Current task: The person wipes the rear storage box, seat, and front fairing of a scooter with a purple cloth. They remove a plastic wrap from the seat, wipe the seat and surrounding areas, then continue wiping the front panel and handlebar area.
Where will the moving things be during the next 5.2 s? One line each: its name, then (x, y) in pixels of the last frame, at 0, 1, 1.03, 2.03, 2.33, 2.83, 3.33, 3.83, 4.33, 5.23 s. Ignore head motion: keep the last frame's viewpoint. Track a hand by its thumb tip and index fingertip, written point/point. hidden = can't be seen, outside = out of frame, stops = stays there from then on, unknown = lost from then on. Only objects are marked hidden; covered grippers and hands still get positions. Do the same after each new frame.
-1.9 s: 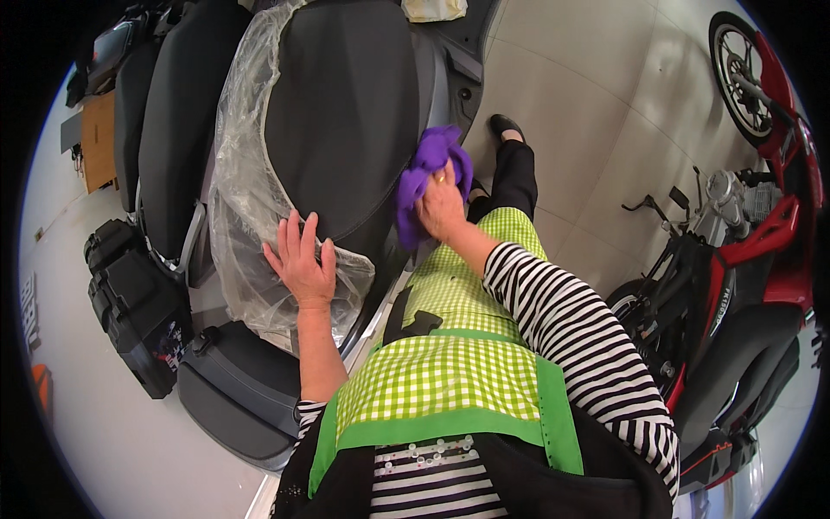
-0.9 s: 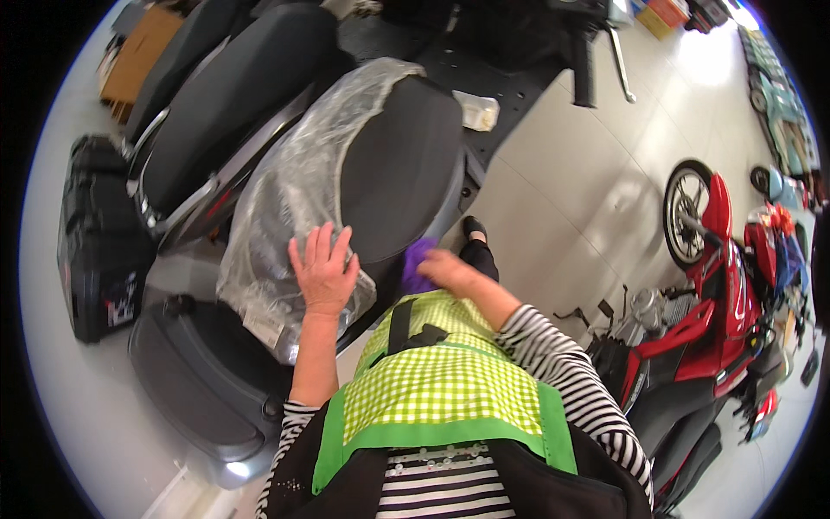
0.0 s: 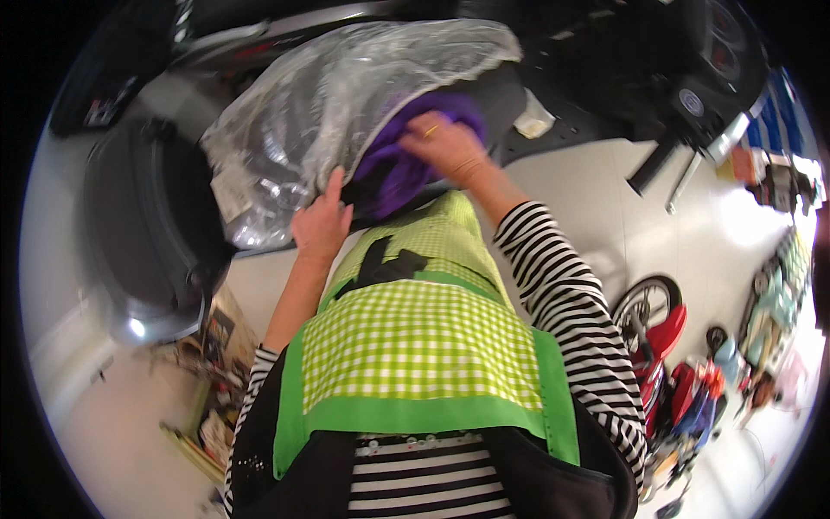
purple cloth: (412, 153) (384, 172) (392, 169) (132, 295) (105, 171) (109, 263) (96, 285) (90, 260) (131, 122) (151, 251)
clear plastic seat wrap: (331, 114) (326, 126) (322, 126) (354, 114) stops
left hand: (348, 211)/(337, 168) (355, 229)/(345, 205) (359, 234)/(348, 209) (146, 299)/(124, 299) (138, 321)/(126, 302) (147, 329)/(132, 330) (129, 321)/(91, 294) (90, 277)/(81, 269) (112, 127)/(126, 121) (194, 281)/(186, 273)
right hand: (428, 148)/(410, 140) (384, 219)/(367, 215) (391, 217)/(375, 214) (157, 320)/(140, 315) (89, 184)/(93, 170) (126, 317)/(110, 314) (126, 313)/(94, 305) (181, 321)/(144, 315) (181, 324)/(145, 320) (274, 236)/(260, 231)

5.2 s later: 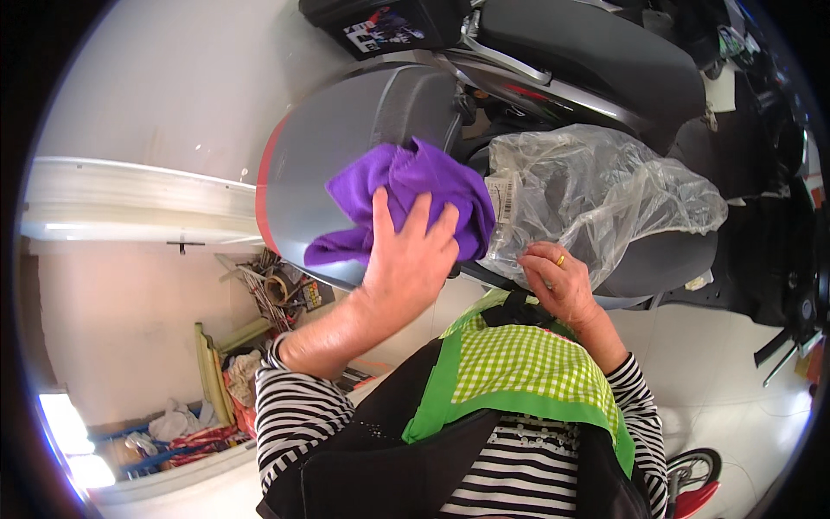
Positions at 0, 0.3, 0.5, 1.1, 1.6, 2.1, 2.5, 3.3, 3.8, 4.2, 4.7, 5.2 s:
purple cloth: (409, 201) (398, 245) (340, 201) (315, 245) (414, 260) (353, 234) (415, 258) (549, 312) (639, 261) (647, 270) (684, 190) (632, 243)
left hand: (440, 259)/(436, 247) (421, 279)/(433, 266) (329, 229)/(313, 208) (331, 257)/(323, 255) (397, 250)/(418, 229) (343, 223)/(362, 209) (450, 227)/(467, 221) (561, 294)/(568, 300) (641, 270)/(654, 252) (657, 276)/(665, 265) (672, 221)/(683, 208) (613, 272)/(625, 267)
right hand: (528, 269)/(524, 259) (522, 261)/(514, 248) (511, 246)/(500, 225) (441, 230)/(428, 172) (450, 224)/(433, 166) (449, 228)/(436, 168) (481, 265)/(476, 220) (590, 370)/(593, 356) (621, 406)/(624, 395) (616, 404)/(620, 394) (685, 333)/(697, 315) (668, 207)/(672, 184)

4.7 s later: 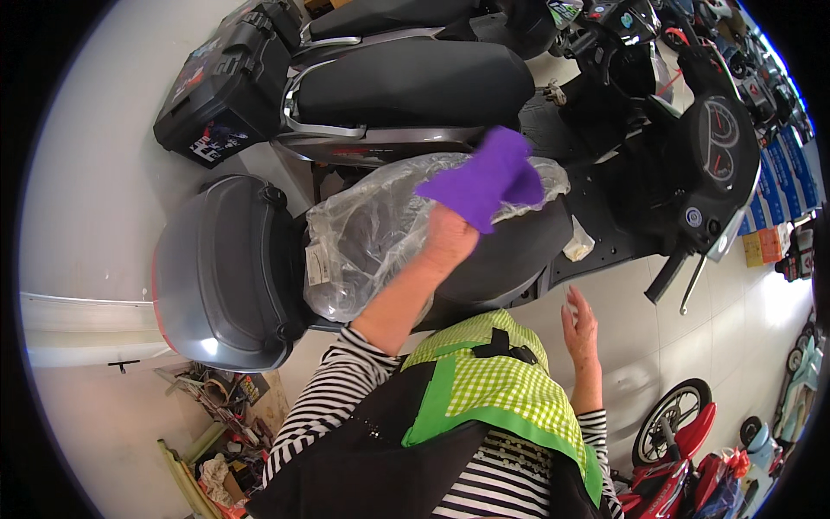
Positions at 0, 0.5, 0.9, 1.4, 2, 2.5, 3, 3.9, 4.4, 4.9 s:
purple cloth: (485, 179) (463, 250) (328, 175) (384, 236) (416, 357) (348, 224) (340, 216) (392, 184) (371, 205) (453, 182)
clear plastic seat wrap: (389, 227) (431, 214) (456, 227) (473, 241) (462, 248) (471, 226) (459, 234) (488, 233) stops
left hand: (483, 214)/(489, 198) (451, 284)/(464, 274) (315, 190)/(315, 175) (397, 272)/(398, 256) (412, 380)/(413, 368) (357, 268)/(368, 249) (331, 237)/(329, 219) (372, 190)/(380, 185) (368, 198)/(373, 198) (427, 185)/(426, 187)
right hand: (565, 307)/(572, 286) (501, 198)/(498, 175) (507, 234)/(509, 208) (531, 292)/(539, 261) (551, 260)/(559, 262) (510, 211)/(511, 186) (490, 219)/(490, 194) (500, 222)/(499, 198) (504, 231)/(503, 207) (508, 234)/(508, 212)

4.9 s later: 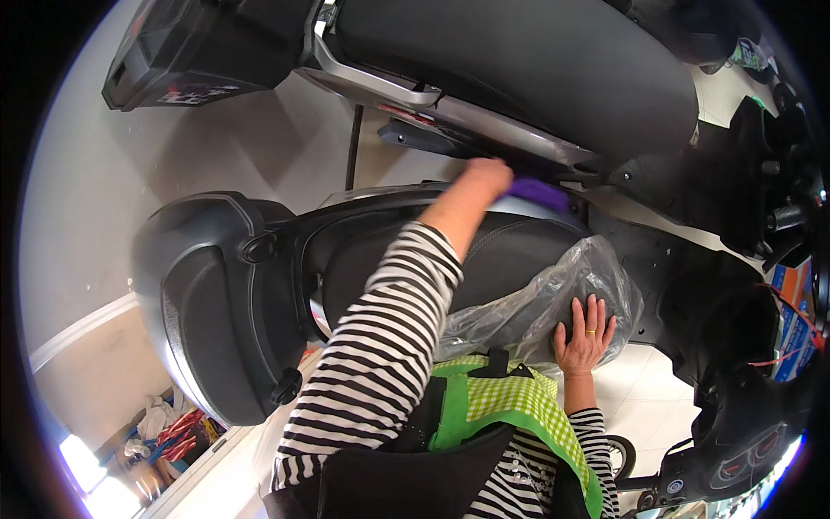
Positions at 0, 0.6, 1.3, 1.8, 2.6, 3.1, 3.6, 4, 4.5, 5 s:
purple cloth: (536, 193) (450, 186) outside (642, 37) (484, 5) (569, 159) (451, 118) (403, 38) (361, 20) (447, 71)
left hand: (503, 183)/(500, 178) (451, 180)/(447, 177) (440, 5)/outside (637, 57)/(648, 45) (474, 26)/(488, 14) (558, 163)/(565, 160) (416, 120)/(426, 112) (343, 20)/outside (356, 62)/(339, 37) (488, 122)/(463, 90)

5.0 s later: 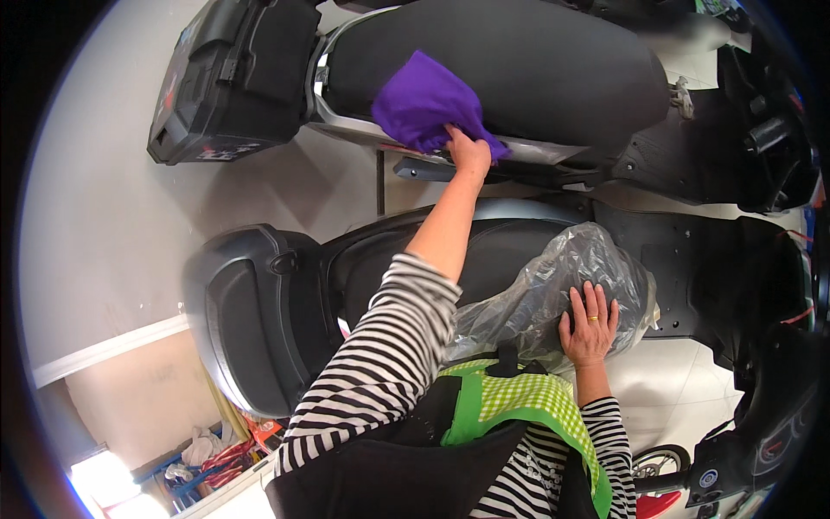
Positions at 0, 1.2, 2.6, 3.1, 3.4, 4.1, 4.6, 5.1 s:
purple cloth: (428, 106) (626, 145) (422, 215) (366, 322) (357, 360) (381, 363) (461, 362) (491, 317)
left hand: (472, 143)/(446, 120) (600, 127)/(611, 128) (407, 222)/(407, 207) (364, 349)/(360, 332) (340, 379)/(335, 364) (387, 403)/(382, 395) (239, 377)/(220, 365) (236, 381)/(222, 365)
right hand: (567, 315)/(574, 290) (556, 314)/(565, 291) (586, 366)/(589, 350) (573, 352)/(566, 341) (581, 349)/(575, 338) (411, 378)/(408, 362) (461, 358)/(460, 334) (508, 312)/(503, 285)

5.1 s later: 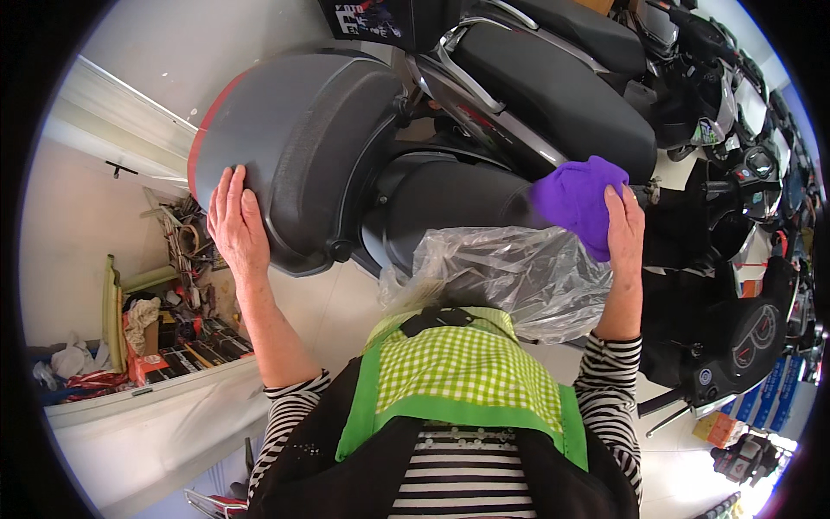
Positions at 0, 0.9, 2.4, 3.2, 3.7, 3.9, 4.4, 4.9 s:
purple cloth: (580, 201) (456, 162) (446, 159) (404, 213) (318, 190) (367, 128) (331, 173) (364, 171)
left hand: (247, 192)/(239, 167) (237, 219)/(231, 190) (232, 215)/(229, 191) (240, 201)/(236, 179) (248, 202)/(242, 172) (250, 204)/(243, 172) (247, 204)/(241, 173) (243, 203)/(239, 174)
right hand: (604, 188)/(594, 180) (404, 169)/(398, 144) (402, 165)/(406, 153) (405, 202)/(384, 189) (300, 240)/(290, 196) (332, 126)/(354, 90) (289, 223)/(284, 180) (349, 172)/(372, 135)

